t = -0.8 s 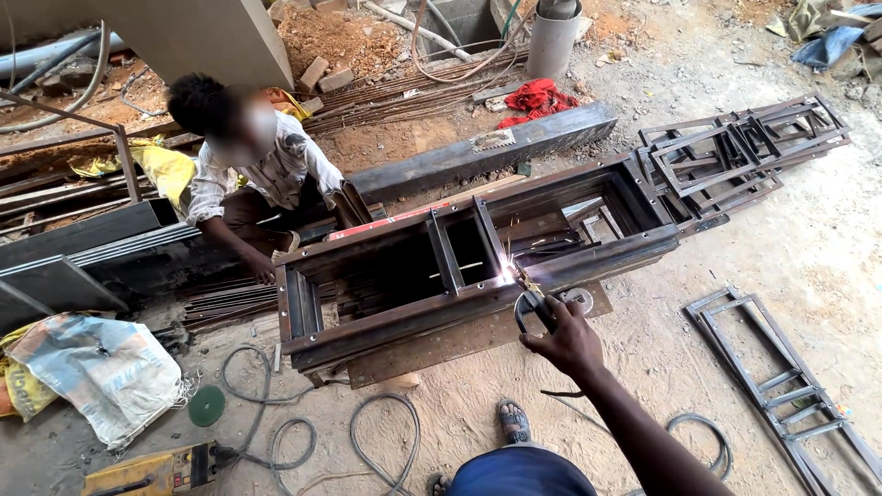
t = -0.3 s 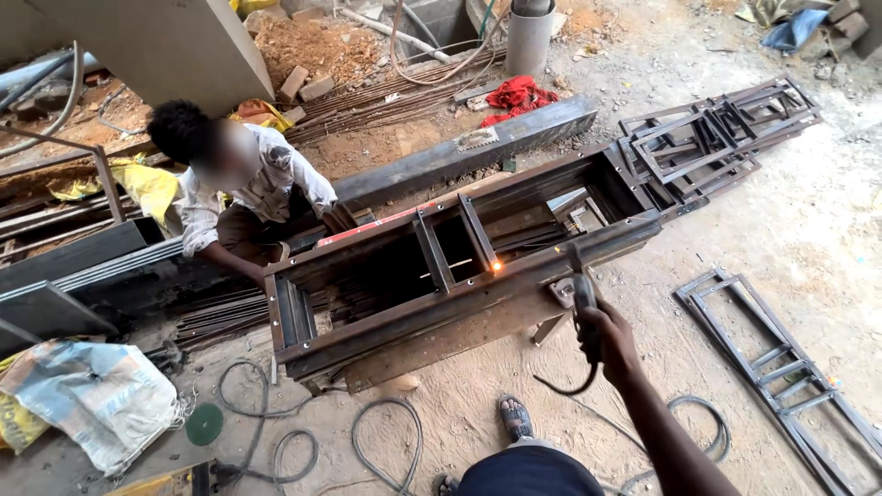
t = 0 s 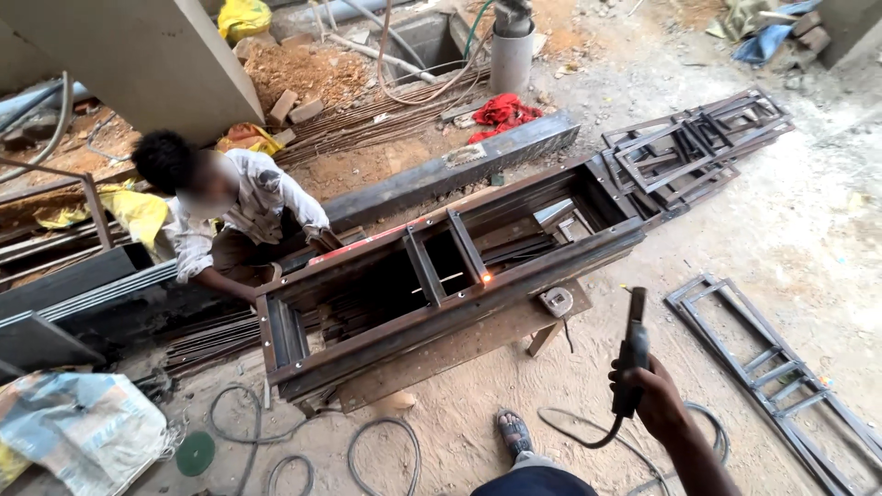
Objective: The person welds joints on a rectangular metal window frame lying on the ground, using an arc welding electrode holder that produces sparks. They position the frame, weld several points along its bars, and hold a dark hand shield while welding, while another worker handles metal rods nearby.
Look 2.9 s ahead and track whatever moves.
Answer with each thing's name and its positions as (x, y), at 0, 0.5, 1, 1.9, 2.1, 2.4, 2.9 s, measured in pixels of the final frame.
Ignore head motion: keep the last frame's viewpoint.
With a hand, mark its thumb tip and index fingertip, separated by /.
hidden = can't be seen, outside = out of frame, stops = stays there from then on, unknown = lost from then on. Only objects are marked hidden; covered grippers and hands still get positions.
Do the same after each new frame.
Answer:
black electrode holder: (633, 351) (652, 371) (675, 428) (616, 394) (614, 390) (610, 392) (647, 397)
thin welding rod: hidden hidden (537, 335) (482, 347) (482, 341) (477, 333) (517, 336)
right hand: (623, 374)/(617, 358) (640, 396)/(677, 368) (666, 470)/(683, 443) (619, 429)/(614, 407) (614, 424)/(609, 400) (604, 428)/(606, 401) (668, 422)/(642, 411)

